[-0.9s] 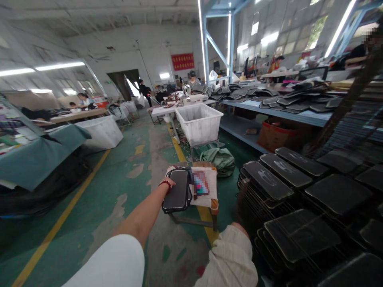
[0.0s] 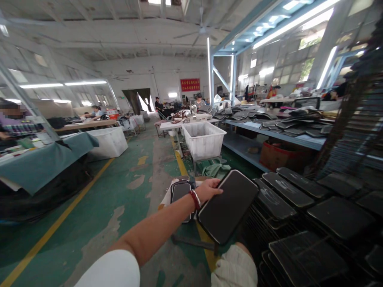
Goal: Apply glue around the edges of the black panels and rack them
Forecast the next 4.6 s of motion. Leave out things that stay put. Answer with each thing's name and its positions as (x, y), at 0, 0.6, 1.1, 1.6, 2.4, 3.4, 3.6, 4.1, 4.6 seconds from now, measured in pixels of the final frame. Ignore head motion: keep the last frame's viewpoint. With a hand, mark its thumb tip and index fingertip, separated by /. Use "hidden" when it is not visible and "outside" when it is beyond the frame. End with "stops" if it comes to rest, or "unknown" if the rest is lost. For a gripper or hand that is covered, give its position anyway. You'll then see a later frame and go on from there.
black rounded panel: (228, 206) outside outside outside outside outside outside outside outside
left hand: (225, 194)/(226, 187) outside outside outside outside outside outside outside outside

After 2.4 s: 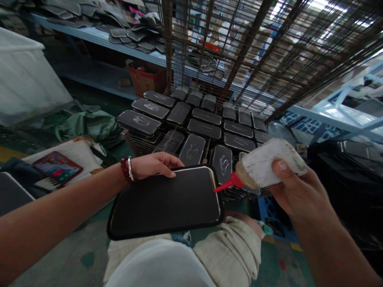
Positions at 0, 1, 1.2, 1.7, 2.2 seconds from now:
white glue bottle with red nozzle: (267, 165) (269, 176) (261, 180) (242, 195) (232, 210)
black rounded panel: (166, 203) (175, 204) (176, 201) (178, 196) (177, 187)
left hand: (177, 178)/(187, 174) (177, 173)/(179, 166) (177, 172)/(178, 165) (175, 170)/(176, 164) (171, 166)/(173, 160)
right hand: (275, 160)/(269, 156) (280, 171)/(279, 167) (271, 174)/(269, 171) (249, 193)/(250, 183) (237, 211)/(238, 192)

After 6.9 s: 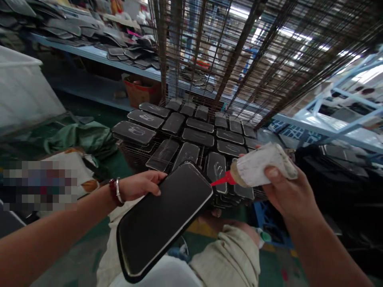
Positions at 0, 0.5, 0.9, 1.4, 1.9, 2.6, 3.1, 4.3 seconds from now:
white glue bottle with red nozzle: (260, 167) (257, 166) (260, 170) (251, 182) (239, 201) (239, 223) hidden (236, 189)
black rounded panel: (165, 219) (167, 217) (172, 211) (175, 208) (177, 204) (175, 190) (176, 191) (184, 209)
left hand: (160, 198)/(177, 187) (162, 196)/(179, 186) (165, 192)/(179, 181) (168, 189)/(180, 179) (168, 187)/(180, 177) (166, 179)/(174, 170) (167, 183)/(170, 174) (176, 194)/(181, 184)
right hand: (266, 168)/(265, 151) (262, 167)/(262, 157) (268, 165)/(267, 160) (256, 178)/(257, 172) (244, 200)/(247, 186) (244, 225)/(245, 205) unknown

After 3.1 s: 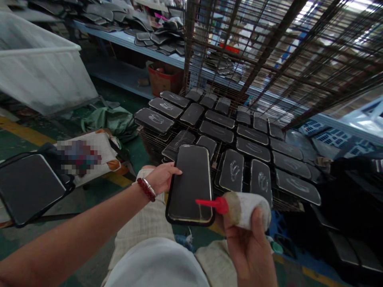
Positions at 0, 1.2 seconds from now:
black rounded panel: (191, 184) (197, 205)
left hand: (183, 175)/(186, 166) (191, 188)/(197, 178)

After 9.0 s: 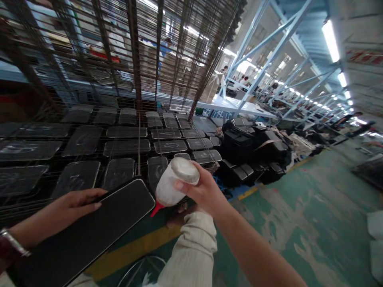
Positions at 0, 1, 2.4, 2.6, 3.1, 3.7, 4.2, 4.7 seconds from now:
white glue bottle with red nozzle: (175, 182) (174, 162) (175, 176) (178, 179) (189, 174) (174, 191) (161, 217) (156, 225)
black rounded panel: (84, 235) (72, 270) (66, 270) (66, 267) (88, 256) (95, 251) (96, 239) (89, 223)
left hand: (106, 205)/(112, 199) (89, 232)/(108, 219) (77, 229)/(96, 216) (74, 226)/(93, 212) (77, 222)/(87, 209) (80, 222)/(86, 211) (76, 220)/(81, 209) (64, 215)/(64, 206)
right hand: (173, 187)/(177, 169) (176, 156)/(176, 152) (177, 171)/(174, 166) (180, 174)/(179, 163) (191, 167)/(193, 163) (176, 186)/(180, 177) (162, 214)/(170, 193) (157, 222)/(168, 199)

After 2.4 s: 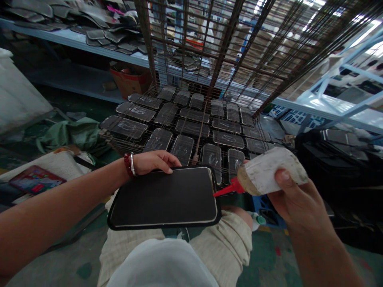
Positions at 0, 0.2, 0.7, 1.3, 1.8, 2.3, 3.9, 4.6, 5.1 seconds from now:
white glue bottle with red nozzle: (269, 172) (271, 176) (274, 176) (248, 185) (229, 201) (224, 206) (245, 209) (202, 197) (218, 192)
black rounded panel: (165, 198) (164, 195) (172, 197) (174, 195) (174, 187) (171, 174) (176, 168) (172, 156) (181, 176)
left hand: (173, 175)/(181, 172) (171, 172)/(179, 168) (170, 170)/(174, 164) (169, 171)/(172, 165) (166, 168)/(169, 162) (160, 161)/(161, 155) (160, 167)/(157, 164) (170, 168)/(166, 168) (170, 175)/(176, 191)
right hand: (279, 169)/(269, 160) (282, 173)/(275, 160) (286, 170)/(282, 166) (257, 182)/(257, 175) (236, 201)/(240, 185) (231, 205)/(237, 189) (235, 216)/(249, 200) (217, 193)/(209, 183) (227, 180)/(212, 176)

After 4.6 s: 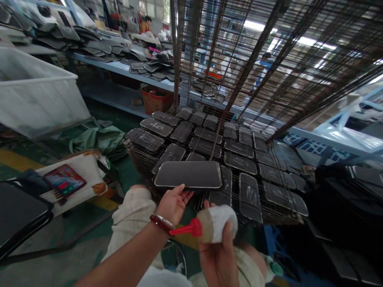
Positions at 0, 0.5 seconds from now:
white glue bottle with red nozzle: (214, 224) (232, 221)
black rounded panel: (188, 175) (195, 197)
left hand: (184, 187)/(181, 185) (184, 193)/(188, 213)
right hand: (232, 222)/(222, 209) (244, 210)/(226, 202)

